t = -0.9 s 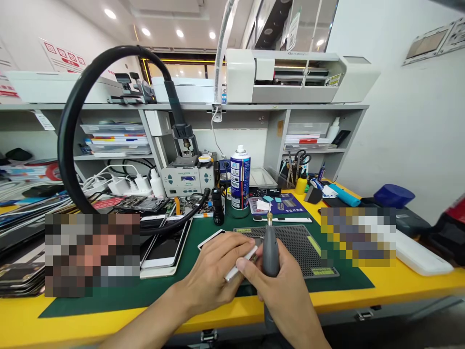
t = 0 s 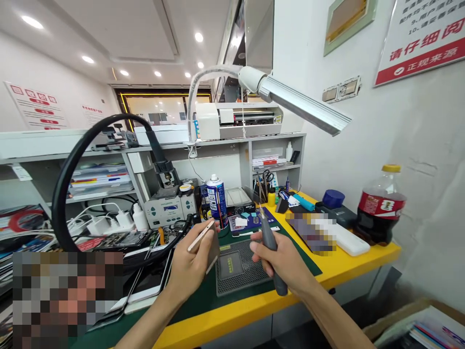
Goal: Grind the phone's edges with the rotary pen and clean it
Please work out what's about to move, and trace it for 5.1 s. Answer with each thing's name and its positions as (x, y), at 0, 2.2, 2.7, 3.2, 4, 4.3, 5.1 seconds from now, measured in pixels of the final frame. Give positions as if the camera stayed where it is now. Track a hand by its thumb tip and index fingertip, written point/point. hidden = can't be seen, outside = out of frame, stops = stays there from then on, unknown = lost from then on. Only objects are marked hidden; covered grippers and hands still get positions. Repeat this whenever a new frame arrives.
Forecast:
white smartphone: (206, 244) (244, 253) (242, 247) (233, 244) (229, 242) (229, 242) (229, 246)
grey rotary grinding pen: (272, 250) (254, 250) (247, 241) (239, 233) (245, 224) (246, 225) (252, 219)
left hand: (213, 234)/(219, 224) (234, 232)/(241, 231) (242, 242)/(244, 232) (227, 231)/(231, 234) (227, 226)/(225, 235) (222, 225)/(224, 236) (230, 232)/(232, 227)
right hand: (251, 240)/(251, 240) (233, 235)/(237, 230) unknown

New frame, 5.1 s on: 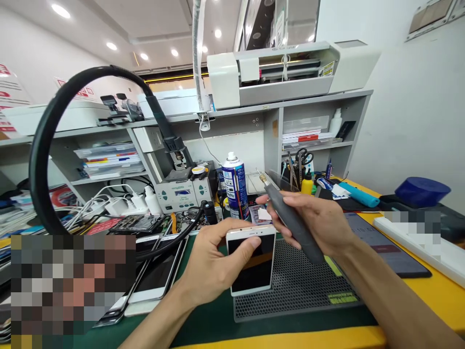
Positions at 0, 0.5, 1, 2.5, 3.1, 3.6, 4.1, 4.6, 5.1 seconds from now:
grey rotary grinding pen: (292, 219) (303, 218) (344, 174) (257, 140) (262, 138) (269, 138) (274, 136) (288, 141) (312, 141)
left hand: (254, 237)/(259, 230) (248, 237)/(249, 228) (249, 240)/(248, 231) (251, 237)/(254, 234) stops
right hand: (282, 196)/(261, 199) (282, 191)/(265, 182) (297, 193)/(282, 175) (229, 186)/(255, 204) (230, 187)/(248, 204) (234, 188)/(249, 206) (235, 190)/(252, 209) (238, 192)/(255, 209) (241, 198)/(258, 218)

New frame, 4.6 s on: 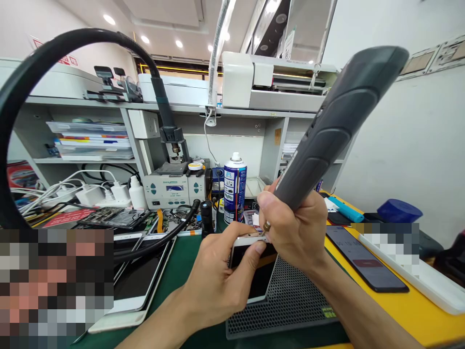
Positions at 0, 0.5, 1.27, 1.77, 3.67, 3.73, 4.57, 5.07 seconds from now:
white smartphone: (258, 271) (259, 271) (255, 269) (256, 265) (253, 250) (253, 250) (255, 246) (252, 245)
grey rotary grinding pen: (321, 147) (351, 151) (347, 198) (339, 237) hidden (331, 276) (322, 281) (323, 279)
left hand: (258, 246)/(264, 242) (258, 247)/(265, 244) (259, 247)/(265, 245) (257, 244)/(262, 245) (258, 246)/(264, 243) (258, 247)/(263, 244) (257, 249)/(262, 249) (255, 249)/(255, 255)
right hand: (256, 194)/(273, 215) (259, 201)/(276, 224) (268, 209)/(283, 221) (263, 223)/(276, 245) unknown

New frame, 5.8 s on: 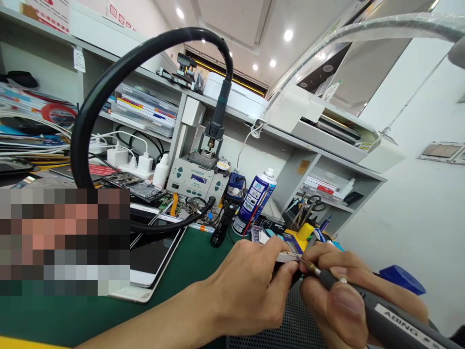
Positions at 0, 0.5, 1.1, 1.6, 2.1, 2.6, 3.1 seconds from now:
grey rotary grinding pen: (395, 321) (398, 318) (402, 310) (404, 212) (400, 198) (404, 200) (407, 201)
right hand: (335, 278)/(338, 280) (334, 277)/(335, 278) (340, 266)/(333, 276) (320, 219)/(325, 243) (314, 216)/(320, 239) (318, 217)/(323, 242) (318, 217)/(325, 241)

